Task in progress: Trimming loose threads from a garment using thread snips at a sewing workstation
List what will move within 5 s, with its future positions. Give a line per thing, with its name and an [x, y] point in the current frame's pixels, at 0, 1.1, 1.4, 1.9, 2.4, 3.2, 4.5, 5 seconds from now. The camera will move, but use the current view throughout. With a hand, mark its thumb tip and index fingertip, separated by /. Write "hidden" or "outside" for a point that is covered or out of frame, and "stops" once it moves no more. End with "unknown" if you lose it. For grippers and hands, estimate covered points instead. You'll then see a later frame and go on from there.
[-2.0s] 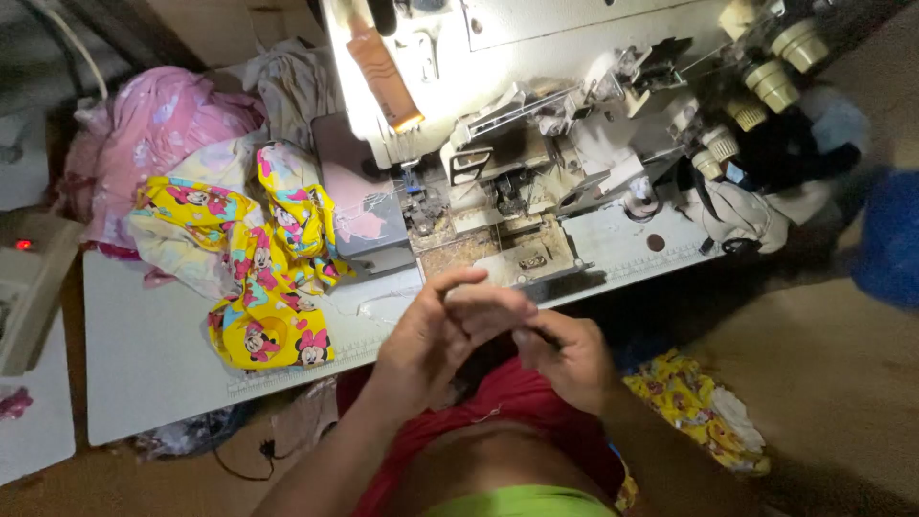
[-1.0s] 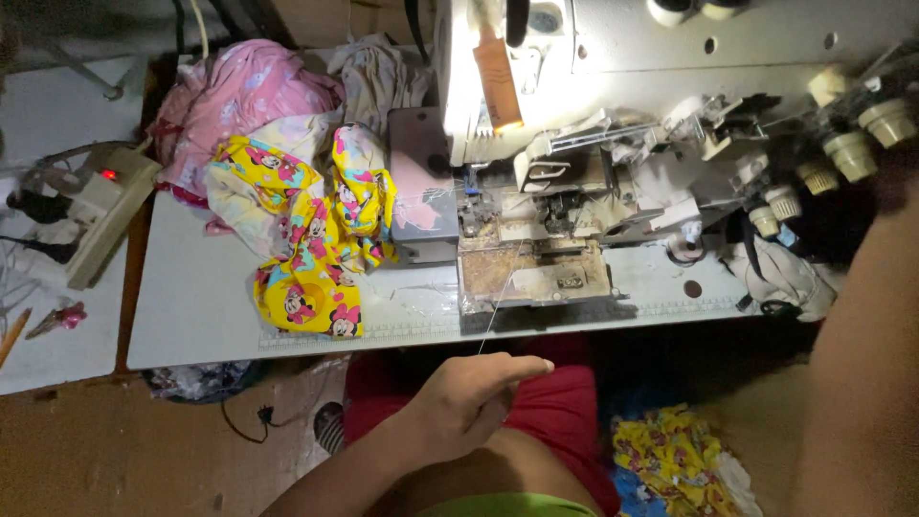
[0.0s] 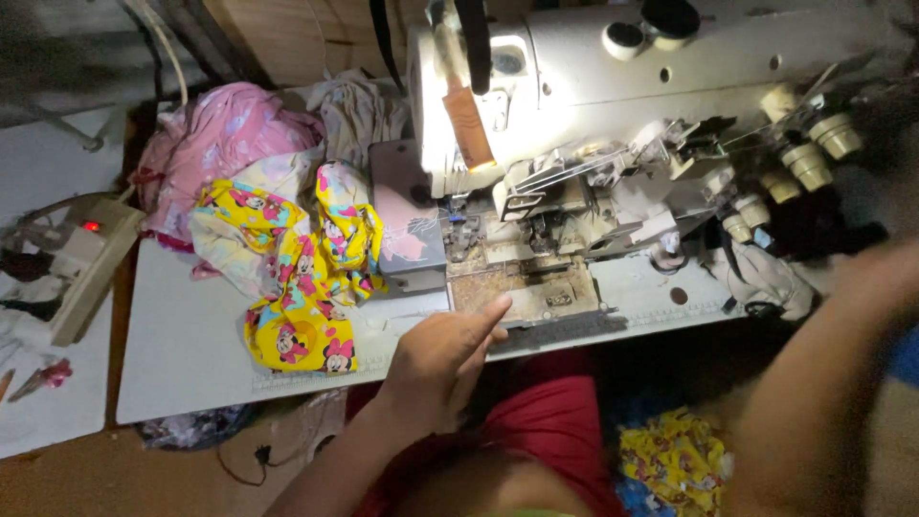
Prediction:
white sewing thread: hidden [476, 232] [469, 225] [461, 227] [458, 203] [462, 202] [458, 205] [470, 264]
left hand: [482, 340]/[505, 300] [458, 210]/[431, 236] [457, 213]/[430, 244] [452, 209]/[432, 245] [441, 197]/[433, 237] [443, 195]/[436, 234] [444, 195]/[436, 232] [432, 220]/[438, 247]

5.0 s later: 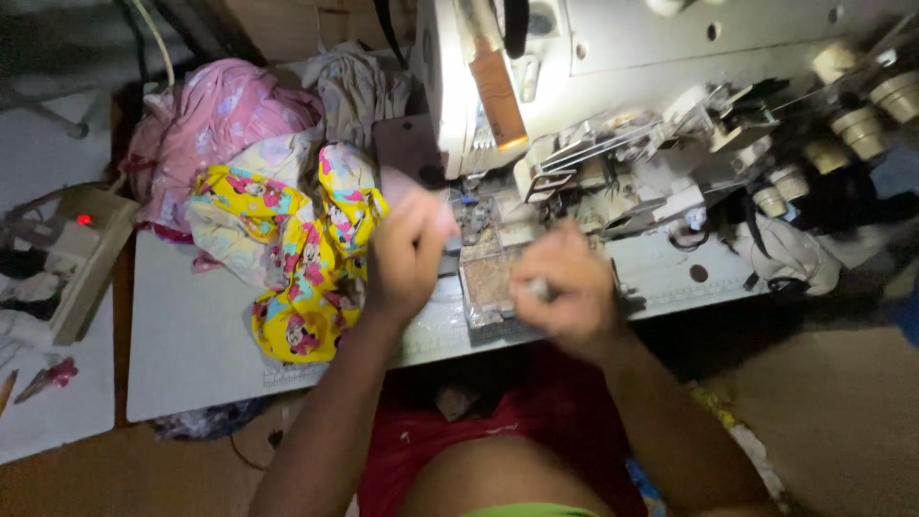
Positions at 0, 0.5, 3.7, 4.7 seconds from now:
red-handled thread snips: [540, 289] [594, 404] hidden hidden
white sewing thread: [487, 255] [514, 352] hidden hidden
left hand: [447, 210]/[453, 237] [557, 422]/[555, 401] [481, 217]/[480, 232] [500, 211]/[503, 216]
right hand: [510, 281]/[515, 286] [573, 408]/[569, 408] unknown

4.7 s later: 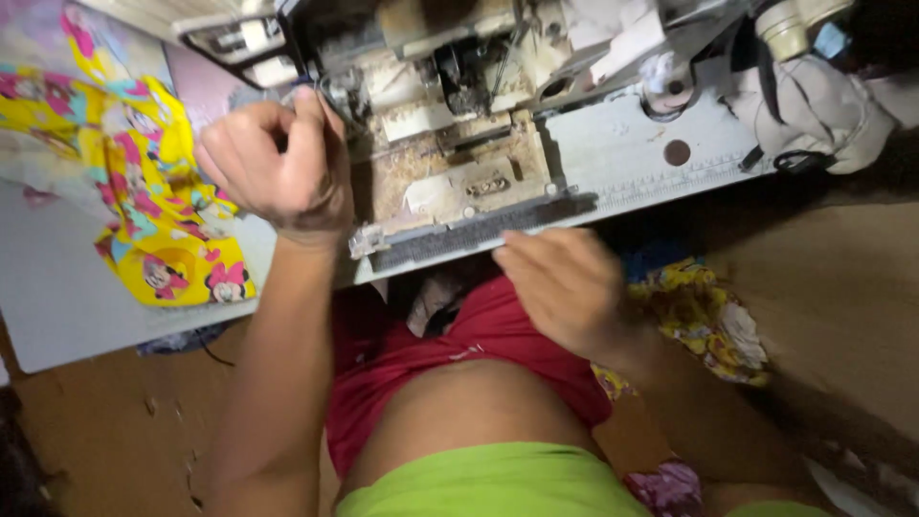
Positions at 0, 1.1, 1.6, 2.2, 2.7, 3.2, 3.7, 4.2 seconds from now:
red-handled thread snips: hidden hidden hidden hidden [421, 103] [434, 47] hidden hidden
left hand: [293, 92]/[304, 99] [266, 77]/[292, 109] [279, 73]/[296, 94] [276, 69]/[301, 103] [264, 92]/[255, 81] [298, 68]/[292, 108] [281, 58]/[284, 105] [288, 59]/[296, 95]
right hand: [515, 274]/[505, 261] [397, 86]/[412, 93] [391, 97]/[389, 68] [381, 103]/[415, 97] [371, 95]/[354, 74] [399, 62]/[415, 37] [386, 69]/[414, 65] [377, 82]/[382, 101]

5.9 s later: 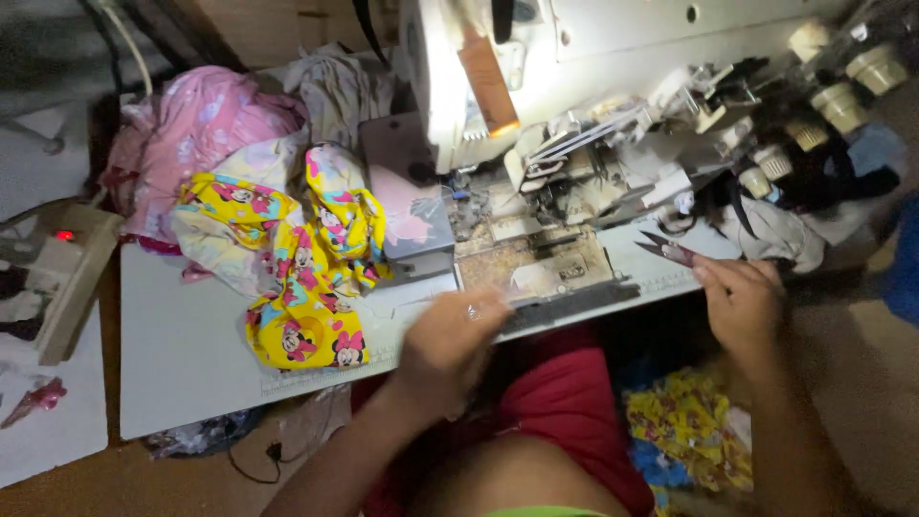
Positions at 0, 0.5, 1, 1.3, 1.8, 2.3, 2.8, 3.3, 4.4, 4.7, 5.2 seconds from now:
red-handled thread snips: [678, 254] [682, 251] [682, 251] [667, 253] [658, 231] [659, 230] [663, 232] [686, 243] [566, 283] [525, 297] [663, 263]
white sewing thread: hidden hidden hidden hidden hidden [463, 188] [478, 259] [526, 328] [473, 284] [478, 292] [470, 272]
left hand: [488, 326]/[508, 311] [395, 205]/[398, 194] [395, 177]/[370, 175] [401, 183]/[386, 185] [457, 186]/[456, 185] [450, 185]/[450, 188] [482, 343]/[477, 342] [530, 415]/[537, 393] [473, 318]/[469, 314] [481, 331]/[477, 325] [476, 319]/[473, 316]

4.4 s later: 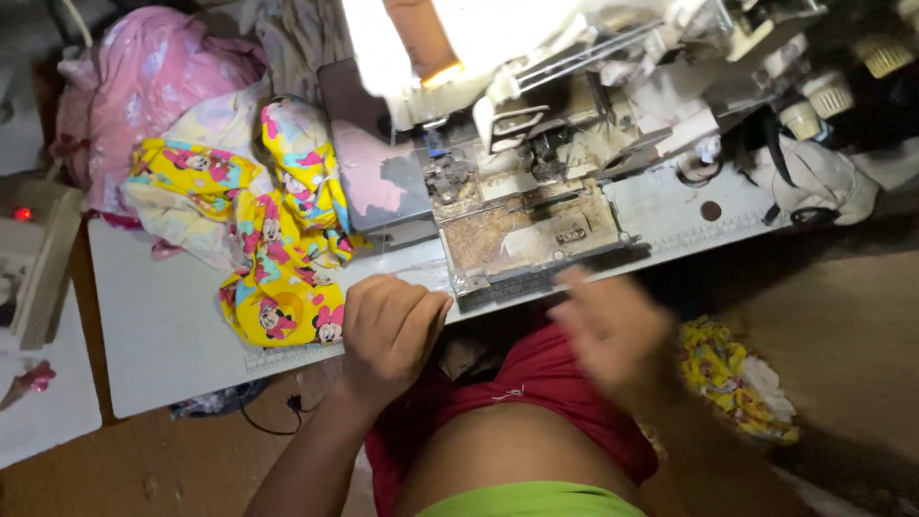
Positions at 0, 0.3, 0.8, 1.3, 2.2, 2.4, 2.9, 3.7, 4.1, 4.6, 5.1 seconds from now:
red-handled thread snips: [540, 279] [488, 300] [674, 234] [667, 185] [655, 184] [657, 185] [660, 187] [665, 192] [666, 196] [684, 203] [684, 203]
yellow Minnie Mouse garment: [273, 233] [273, 233] [273, 233] [273, 233] [273, 233] [273, 233] [273, 233] [273, 233] [273, 233] [247, 233] [238, 267]
hinged sewing machine front cover: [533, 237] [533, 237] [533, 237] [533, 237] [533, 237] [533, 237] [533, 237] [533, 237] [533, 237] [524, 244] [559, 166]
white sewing thread: [447, 266] [453, 273] [439, 249] hidden hidden hidden hidden [366, 155] [293, 144] hidden hidden
left hand: [446, 305]/[443, 299] [456, 321]/[451, 312] [448, 307]/[446, 304] [412, 148]/[396, 173] [420, 166]/[395, 178] [423, 169]/[395, 180] [418, 151]/[405, 177] [297, 134]/[306, 139] [195, 123]/[198, 104] [110, 172]/[93, 175] [121, 255]/[131, 238]
right hand: [558, 313]/[561, 278] [474, 312]/[479, 286] [663, 222]/[667, 205] [674, 180]/[673, 177] [671, 179]/[670, 180] [671, 182]/[672, 179] [672, 179]/[670, 180] [678, 177]/[674, 176] [678, 188]/[672, 180] [545, 293]/[555, 264] [519, 191]/[543, 148]

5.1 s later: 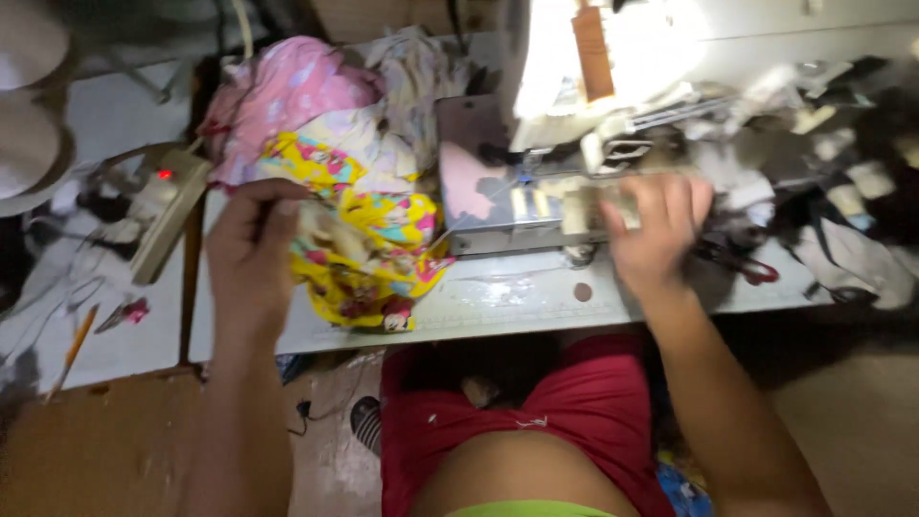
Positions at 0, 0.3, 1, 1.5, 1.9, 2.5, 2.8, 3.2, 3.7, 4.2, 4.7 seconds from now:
red-handled thread snips: [738, 264] [738, 264] [738, 264] [738, 264] [738, 264] [682, 285] [535, 310] [543, 304] [546, 303] [544, 299] [537, 295]
yellow Minnie Mouse garment: [359, 237] [362, 238] [383, 252] [396, 250] stops
left hand: [286, 205]/[298, 194] [326, 224]/[342, 216] [482, 312]/[490, 286] [536, 313]/[538, 274] [531, 288]/[534, 288] [479, 299]/[486, 301] [489, 325]/[487, 325] [490, 323]/[496, 322] [494, 323]/[496, 325] [496, 322]/[496, 325] [505, 334]/[507, 333]
right hand: [600, 217]/[622, 188] [410, 317]/[417, 269] [538, 293]/[534, 289] [596, 273]/[590, 276] [630, 284]/[628, 272] [669, 271]/[673, 261] [522, 322]/[528, 295] [531, 314]/[536, 289] [533, 317]/[541, 290] [530, 309]/[534, 286] [524, 306]/[532, 284]

